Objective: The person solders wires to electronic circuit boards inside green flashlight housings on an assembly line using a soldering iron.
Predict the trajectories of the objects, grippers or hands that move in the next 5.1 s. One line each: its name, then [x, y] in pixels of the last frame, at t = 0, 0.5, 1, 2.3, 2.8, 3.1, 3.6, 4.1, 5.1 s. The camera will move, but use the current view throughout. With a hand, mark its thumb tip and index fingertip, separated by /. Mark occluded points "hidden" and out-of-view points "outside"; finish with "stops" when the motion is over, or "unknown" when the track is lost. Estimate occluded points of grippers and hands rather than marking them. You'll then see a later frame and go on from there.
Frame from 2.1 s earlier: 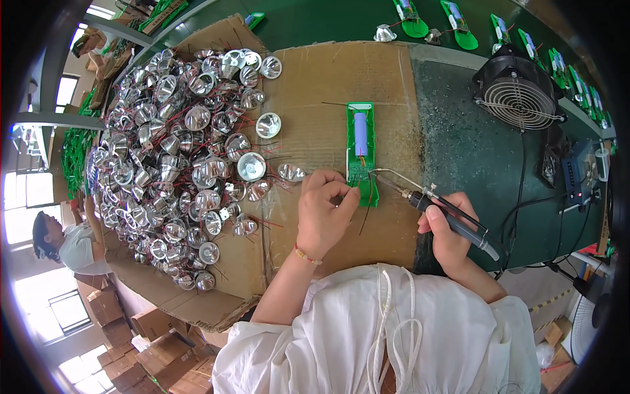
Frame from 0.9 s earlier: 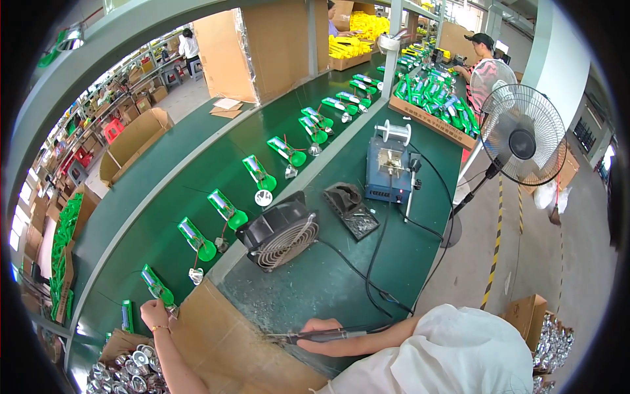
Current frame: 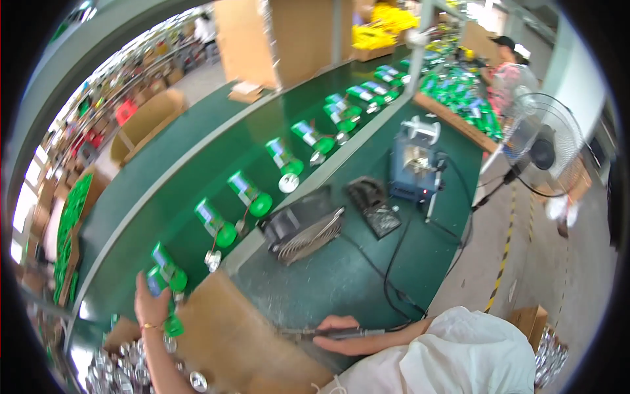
soldering iron with solder feed tube: [333, 334] [345, 313] [347, 317] [345, 353] [349, 347] [354, 345] [356, 349] [349, 353] [351, 335]
green flashlight housing with battery: [163, 300] [273, 361] stops
silver reflector cup with wires: [233, 390] [233, 390] [233, 381] [308, 393] [307, 393] [307, 393] outside stops
left hand: [166, 290]/[141, 268] [271, 374]/[249, 375] [221, 384]/[221, 385] [290, 376]/[289, 379] [290, 375]/[290, 379] [273, 393]/[270, 392] [288, 381]/[285, 380] [293, 377]/[291, 377] [280, 379]/[281, 380]
right hand: [317, 339]/[320, 332] [329, 316]/[332, 312] [331, 318]/[334, 314] [329, 362]/[334, 354] [336, 352]/[339, 345] [342, 351]/[344, 343] [342, 355]/[345, 346] [334, 360]/[338, 351] [338, 337]/[342, 330]

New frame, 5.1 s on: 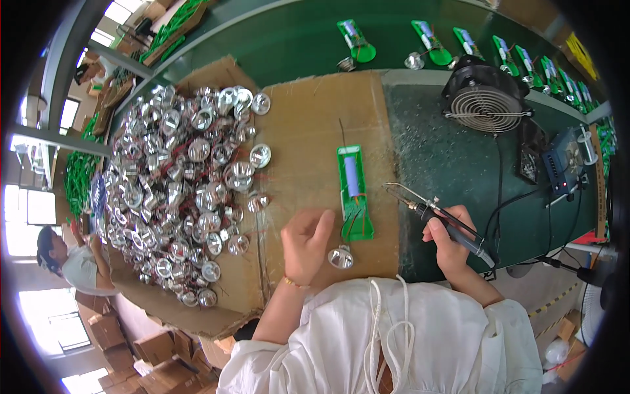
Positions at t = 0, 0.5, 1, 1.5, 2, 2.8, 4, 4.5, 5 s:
soldering iron with solder feed tube: [445, 226] [454, 216] [453, 211] [465, 192] [470, 189] stops
silver reflector cup with wires: [341, 257] [341, 257] [319, 52] [245, 81] stops
left hand: [338, 217]/[337, 219] [309, 66]/[300, 65] [315, 75]/[298, 68] [331, 90]/[311, 78] [330, 110]/[312, 94] [329, 113]/[311, 97] [330, 113]/[317, 100] stops
right hand: [433, 217]/[440, 214] [433, 201]/[439, 199] [436, 202]/[443, 197] [457, 185]/[455, 182] [460, 179]/[458, 176] stops

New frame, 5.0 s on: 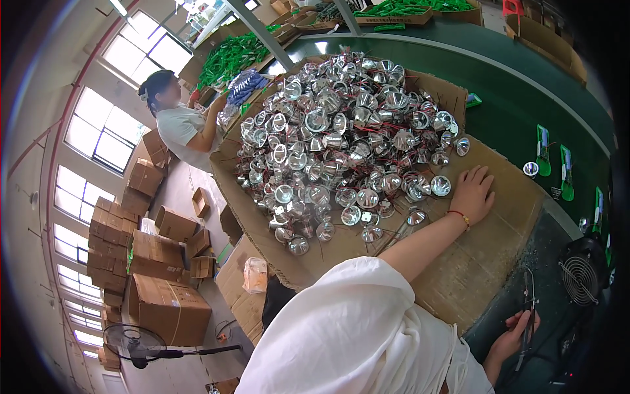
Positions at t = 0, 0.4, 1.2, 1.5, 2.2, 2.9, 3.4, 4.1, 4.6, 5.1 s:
left hand: [490, 193]/[490, 177] [451, 175]/[451, 153] [340, 81]/[324, 63] [331, 103]/[318, 88] [340, 116]/[326, 92] [326, 106]/[309, 92] [336, 126]/[325, 115] [338, 125]/[329, 116] [338, 123]/[327, 111] [311, 103]/[293, 93]

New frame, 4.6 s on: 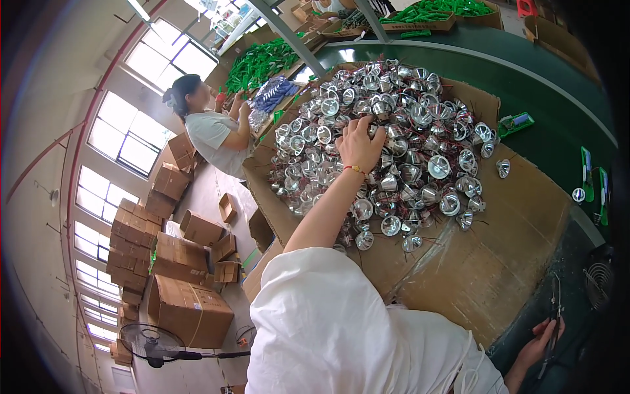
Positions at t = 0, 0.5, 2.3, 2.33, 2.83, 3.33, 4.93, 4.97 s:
green flashlight housing with battery: [514, 124] [514, 124] [514, 124] [514, 124] [514, 124] [514, 124] [538, 234] [537, 238]
left hand: [380, 129]/[368, 117] [353, 108]/[334, 98] [370, 128]/[360, 118] [370, 127]/[360, 118] [368, 126]/[359, 114] [367, 121]/[361, 107] [532, 240]/[523, 222] [534, 230]/[524, 211]

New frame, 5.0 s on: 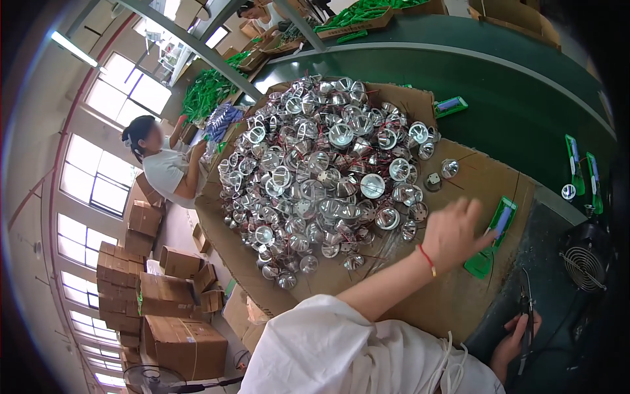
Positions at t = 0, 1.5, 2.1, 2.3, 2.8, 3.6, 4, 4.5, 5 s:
soldering iron with solder feed tube: [527, 321] [507, 327] [505, 314] [511, 316] [535, 319] [510, 307] [514, 315] [526, 322] [529, 318]
green flashlight housing with battery: [492, 235] [492, 235] [492, 235] [492, 235] [492, 235] [492, 235] [492, 235] [505, 225] [543, 160]
green flashlight housing with battery: [450, 107] [450, 107] [450, 107] [450, 107] [450, 107] [450, 107] [450, 107] [450, 107] [467, 120]
silver reflector cup with wires: hidden [465, 282] [472, 275] [470, 275] [473, 274] [471, 274] [471, 274] [486, 272] [526, 177]
left hand: [488, 228]/[474, 209] [461, 257]/[456, 258] [466, 257]/[461, 256] [465, 255]/[459, 255] [466, 254]/[462, 252] [468, 257]/[464, 259] [468, 256]/[464, 257] [478, 246]/[473, 249] [461, 136]/[454, 110]
right hand: [526, 314]/[528, 307] [499, 317]/[507, 313] [499, 300]/[503, 299] [508, 301]/[511, 298] [531, 314]/[538, 310] [504, 291]/[506, 293] [513, 302]/[515, 302] [527, 311]/[526, 310] [528, 309]/[527, 308]

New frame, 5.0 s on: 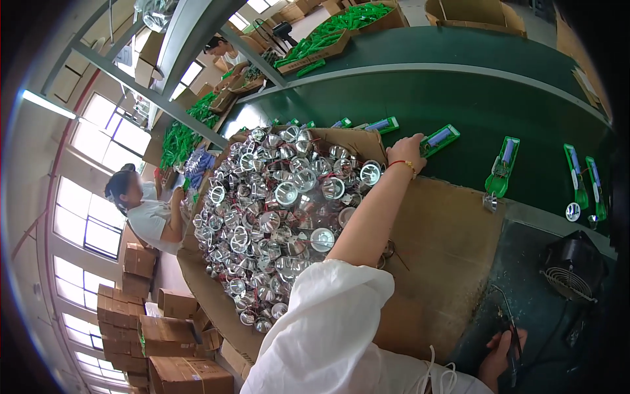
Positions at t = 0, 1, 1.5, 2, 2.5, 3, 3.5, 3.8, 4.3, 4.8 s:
soldering iron with solder feed tube: [512, 337] [513, 332] [515, 338] [483, 342] [474, 341] [472, 340] [482, 346] [486, 346] [473, 338] [475, 332]
green flashlight housing with battery: [433, 144] [443, 270] stops
silver reflector cup with wires: hidden hidden [415, 281] [410, 301] [406, 312] [405, 306] [405, 306] [406, 308] [409, 312] [409, 315]
left hand: [427, 162]/[419, 135] [395, 244]/[393, 244] [420, 252]/[419, 251] [422, 285]/[417, 284] [418, 297]/[414, 295] [419, 296]/[415, 295] [419, 294]/[414, 293] [407, 310]/[412, 295] [424, 292]/[419, 291] [425, 291]/[420, 290]
right hand: [510, 328]/[510, 327] [512, 318]/[510, 318] [510, 329]/[514, 324] [473, 332]/[482, 329] [463, 330]/[470, 326] [462, 328]/[469, 326] [476, 334]/[481, 330] [478, 336]/[485, 331] [463, 327]/[470, 325] [465, 319]/[470, 317]

